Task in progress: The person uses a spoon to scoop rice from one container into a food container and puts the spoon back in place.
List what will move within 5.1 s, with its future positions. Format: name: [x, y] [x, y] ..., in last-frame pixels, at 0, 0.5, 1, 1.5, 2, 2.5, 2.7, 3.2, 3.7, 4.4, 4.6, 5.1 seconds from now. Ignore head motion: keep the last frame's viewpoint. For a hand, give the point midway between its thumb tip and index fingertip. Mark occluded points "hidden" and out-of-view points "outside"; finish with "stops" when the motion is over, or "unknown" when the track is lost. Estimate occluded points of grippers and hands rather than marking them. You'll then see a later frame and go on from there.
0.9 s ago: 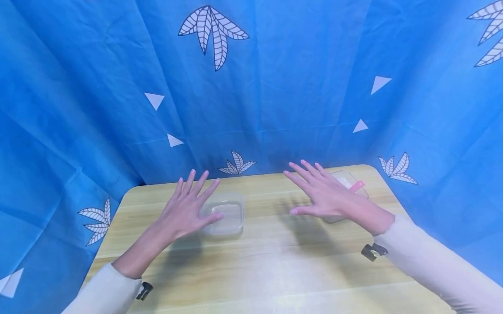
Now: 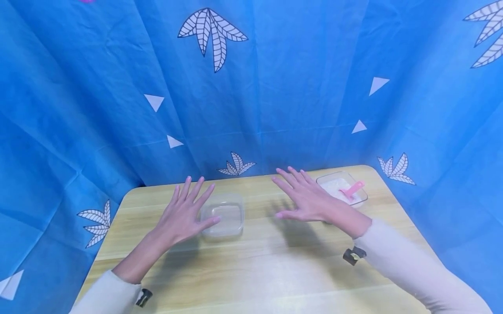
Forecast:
right hand: [271, 197] [266, 198] [260, 198] [256, 199] [249, 198] [245, 199] [243, 200] [242, 202] [239, 203] [237, 206] stops

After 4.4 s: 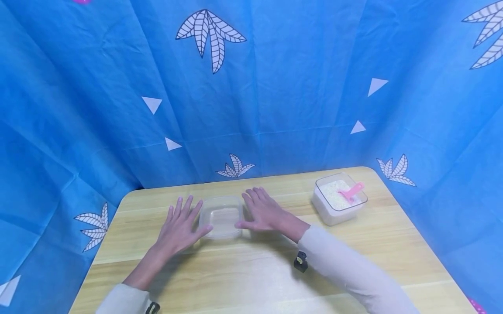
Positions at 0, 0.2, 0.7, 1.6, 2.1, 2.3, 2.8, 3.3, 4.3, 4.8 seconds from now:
right hand: [236, 209] [235, 210] [234, 211] [235, 215] [236, 215] [237, 215] [238, 217] [238, 216] [243, 217] [248, 218]

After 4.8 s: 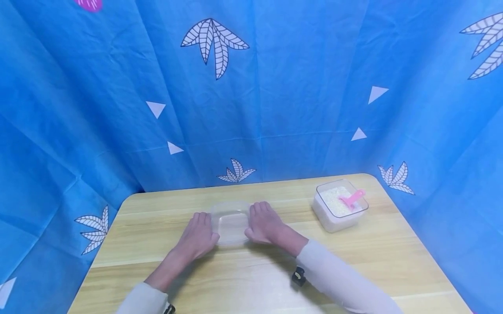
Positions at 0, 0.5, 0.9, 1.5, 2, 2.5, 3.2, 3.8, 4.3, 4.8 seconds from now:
clear empty food container: [231, 225] [234, 225] [238, 225] [243, 225] [246, 225] [249, 225] [254, 226] [258, 226] stops
left hand: [208, 226] [212, 227] [215, 227] [220, 229] [223, 229] [226, 229] [232, 231] [236, 232] stops
right hand: [248, 223] [252, 223] [255, 223] [261, 224] [264, 223] [267, 223] [272, 222] [275, 221] stops

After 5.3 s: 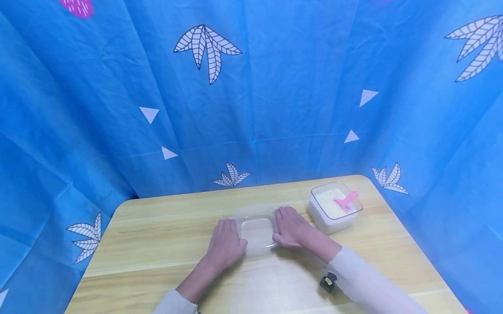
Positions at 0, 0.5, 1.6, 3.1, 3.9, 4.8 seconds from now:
right hand: [272, 223] [272, 221] [276, 219] [293, 211] [302, 206] [319, 198]

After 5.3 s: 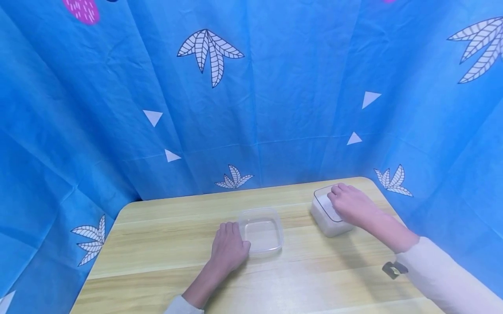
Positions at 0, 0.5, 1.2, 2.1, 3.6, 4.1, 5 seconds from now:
right hand: [332, 200] [338, 200] [342, 202] [344, 206] [345, 207] [346, 205] [350, 203]

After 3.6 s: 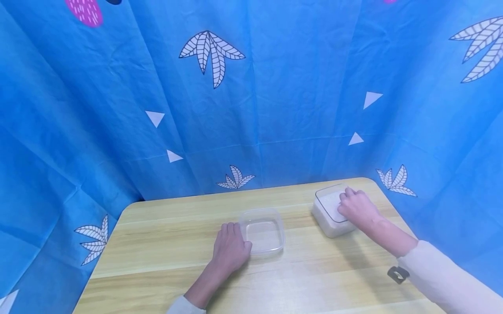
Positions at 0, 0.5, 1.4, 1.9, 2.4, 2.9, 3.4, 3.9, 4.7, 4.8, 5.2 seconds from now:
right hand: [347, 208] [348, 205] [352, 203] [359, 205] [357, 207] [357, 210] [358, 207] [359, 206] stops

